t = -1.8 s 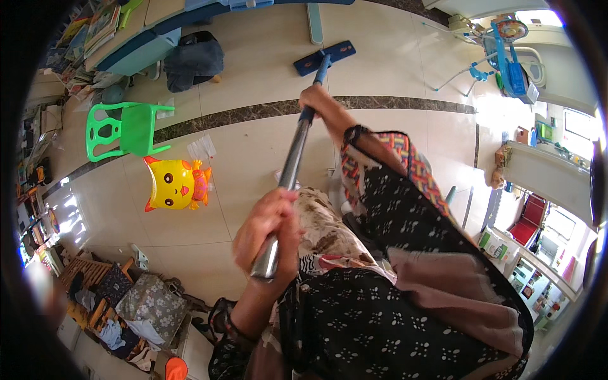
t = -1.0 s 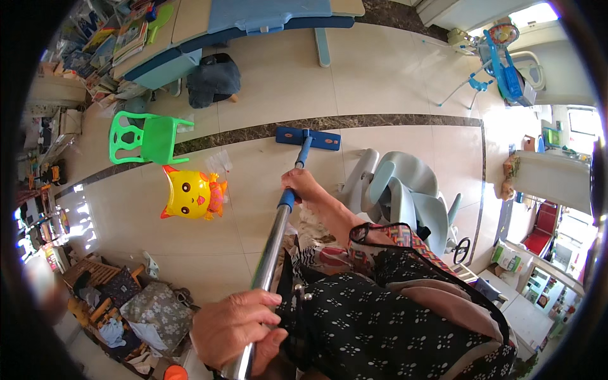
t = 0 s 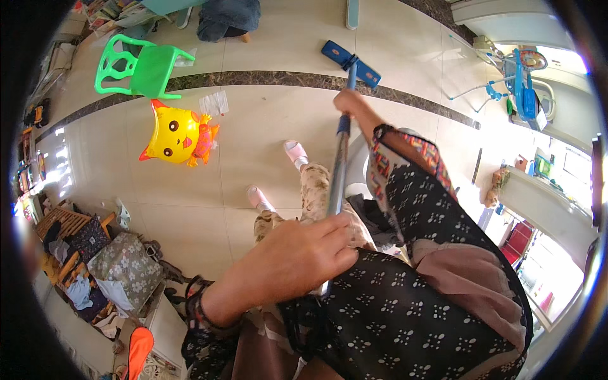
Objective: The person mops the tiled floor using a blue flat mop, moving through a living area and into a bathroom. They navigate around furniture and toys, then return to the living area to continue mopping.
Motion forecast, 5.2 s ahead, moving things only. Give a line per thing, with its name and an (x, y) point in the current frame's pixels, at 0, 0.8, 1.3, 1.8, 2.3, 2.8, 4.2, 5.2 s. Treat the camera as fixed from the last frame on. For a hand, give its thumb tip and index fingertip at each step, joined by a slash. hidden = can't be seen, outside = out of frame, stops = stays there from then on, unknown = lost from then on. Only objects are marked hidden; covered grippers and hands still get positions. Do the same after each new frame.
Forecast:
blue flat mop with metal handle: (344, 124) (264, 150) (266, 88) (240, 224) (207, 176) (215, 213) (287, 240) (268, 170)
left hand: (330, 260)/(332, 257) (256, 318)/(255, 321) (270, 202)/(257, 207) (248, 356)/(232, 360) (232, 303)/(225, 309) (209, 337)/(212, 341) (284, 359)/(276, 358) (289, 279)/(284, 286)
right hand: (343, 108)/(343, 110) (270, 117)/(270, 110) (270, 81)/(275, 85) (253, 177)/(253, 175) (213, 146)/(211, 141) (226, 168)/(230, 172) (292, 200)/(291, 194) (260, 146)/(259, 140)

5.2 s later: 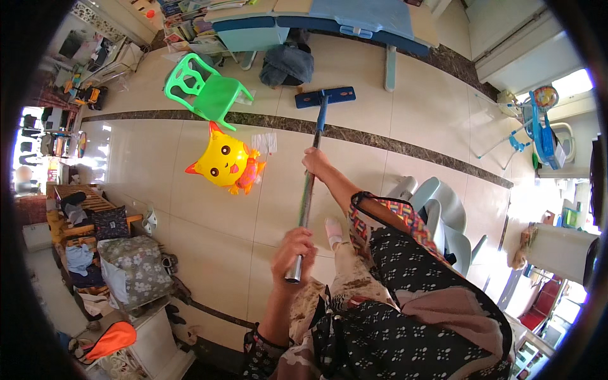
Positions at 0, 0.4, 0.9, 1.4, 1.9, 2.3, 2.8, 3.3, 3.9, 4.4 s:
blue flat mop with metal handle: (311, 173) (288, 213) (244, 299) (221, 295) (196, 225) (184, 173) (176, 120) (194, 104) (218, 81) (203, 67)
small stool draped with denim clothing: (287, 65) (287, 65) (287, 65) (287, 65) (287, 65) (287, 65) (287, 65) (224, 23) (347, 48) (347, 48)
left hand: (313, 249)/(308, 253) (268, 294)/(265, 299) (210, 373)/(208, 376) outside (169, 342)/(156, 336) (140, 279)/(127, 271) (117, 193)/(110, 194) (127, 164)/(117, 158) (158, 130)/(151, 121) (165, 116)/(156, 111)
right hand: (305, 167)/(305, 163) (288, 202)/(289, 204) (255, 263)/(258, 256) (237, 247)/(243, 248) (218, 195)/(218, 200) (206, 162)/(207, 164) (203, 119)/(205, 122) (226, 103)/(226, 108) (251, 83)/(251, 86) (226, 69)/(225, 72)

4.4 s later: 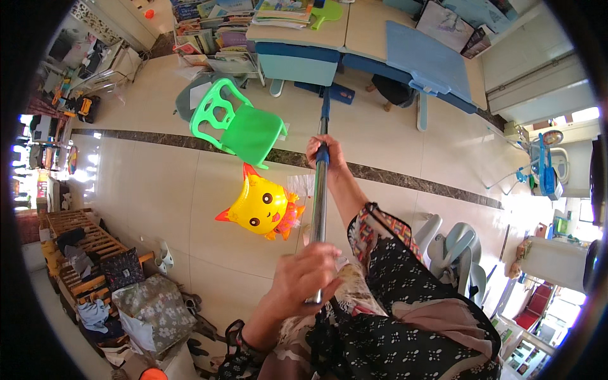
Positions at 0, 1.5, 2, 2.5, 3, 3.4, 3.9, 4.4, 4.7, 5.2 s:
blue flat mop with metal handle: (322, 155) (328, 222) (268, 150) (261, 180) (233, 163) (260, 183) (285, 191) (285, 145) (310, 163) (287, 147)
left hand: (337, 274)/(327, 275) (350, 313)/(341, 320) (273, 211)/(263, 219) (266, 258)/(263, 266) (213, 206)/(212, 210) (265, 248)/(261, 253) (313, 285)/(307, 288) (329, 220)/(323, 213) (389, 257)/(375, 250) (338, 221)/(331, 218)
right hand: (318, 137)/(314, 140) (318, 209)/(323, 208) (280, 146)/(285, 146) (278, 182)/(284, 177) (248, 143)/(251, 146) (280, 175)/(285, 177) (304, 189)/(308, 186) (304, 144)/(306, 142) (333, 165)/(333, 157) (314, 145)/(316, 143)

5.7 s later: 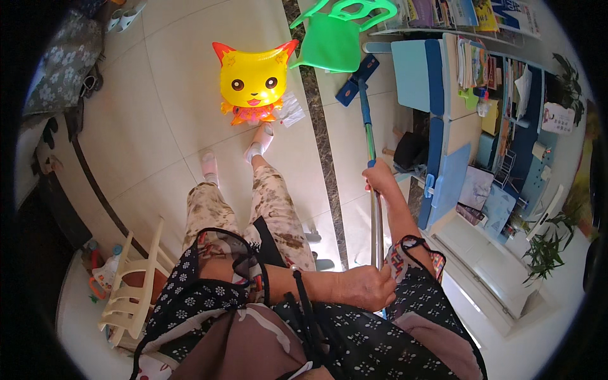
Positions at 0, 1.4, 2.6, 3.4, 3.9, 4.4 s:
blue flat mop with metal handle: (371, 165) (354, 180) (349, 152) (386, 126) (371, 116) (295, 221)
left hand: (382, 293)/(377, 287) (323, 312)/(320, 309) (290, 244)/(298, 234) (327, 255)/(335, 256) (354, 204)/(353, 207) (221, 348)/(206, 347)
right hand: (365, 171)/(369, 172) (346, 157)/(346, 165) (325, 137)/(329, 132) (352, 104)/(350, 100) (344, 87)/(350, 85) (284, 174)/(274, 175)

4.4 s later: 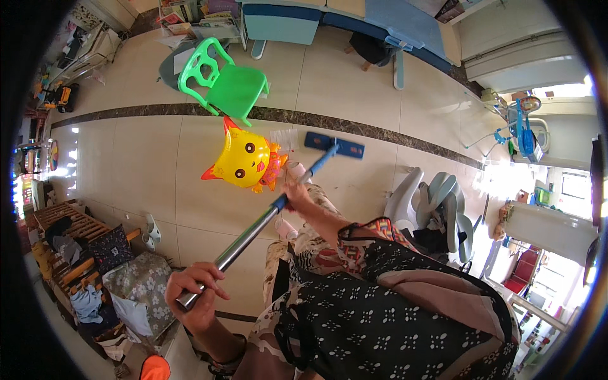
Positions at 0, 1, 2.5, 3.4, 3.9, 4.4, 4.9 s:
blue flat mop with metal handle: (280, 202) (335, 137) (344, 315) (420, 253) (403, 310) (413, 327) (465, 311)
gray and pale blue study chair draped with clothes: (432, 211) (432, 211) (432, 211) (432, 211) (432, 211) (432, 211) (471, 261)
left hand: (212, 289)/(199, 287) (325, 212)/(318, 211) outside (426, 315)/(428, 316) (420, 376)/(420, 378) outside (460, 355)/(452, 358)
right hand: (283, 183)/(281, 191) (325, 127)/(326, 137) (325, 287)/(327, 292) (396, 223)/(396, 219) (368, 282)/(364, 278) (443, 289)/(445, 287) (450, 297)/(450, 302)

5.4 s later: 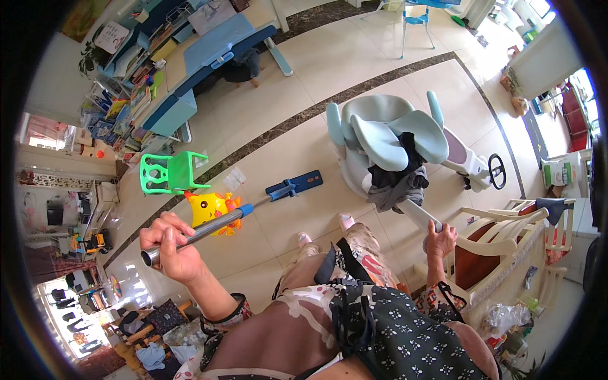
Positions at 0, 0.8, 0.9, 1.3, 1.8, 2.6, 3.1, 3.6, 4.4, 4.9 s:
blue flat mop with metal handle: (246, 210) (278, 195) (286, 198) (296, 212) (261, 209) (207, 231) (241, 241) (216, 290) (262, 252) (361, 150)
gray and pale blue study chair draped with clothes: (388, 154) (380, 144) (373, 141) (340, 123) (290, 108) (239, 110) (233, 121) stops
left hand: (166, 232)/(167, 244) (208, 218)/(202, 231) (218, 222)/(212, 235) (242, 258)/(236, 269) (224, 270)/(221, 286) (181, 297)/(176, 303) (192, 304)/(192, 307) (180, 372)/(178, 368) (197, 323)/(208, 331) (329, 190)/(331, 191)
right hand: (432, 223)/(443, 227) (448, 204)/(457, 203) (448, 194)/(457, 193) (420, 148)/(429, 145) (339, 111)/(351, 107) (230, 146)/(238, 126) (264, 214)/(261, 222) (232, 263)/(233, 263) (272, 235)/(287, 225) (360, 145)/(363, 147)

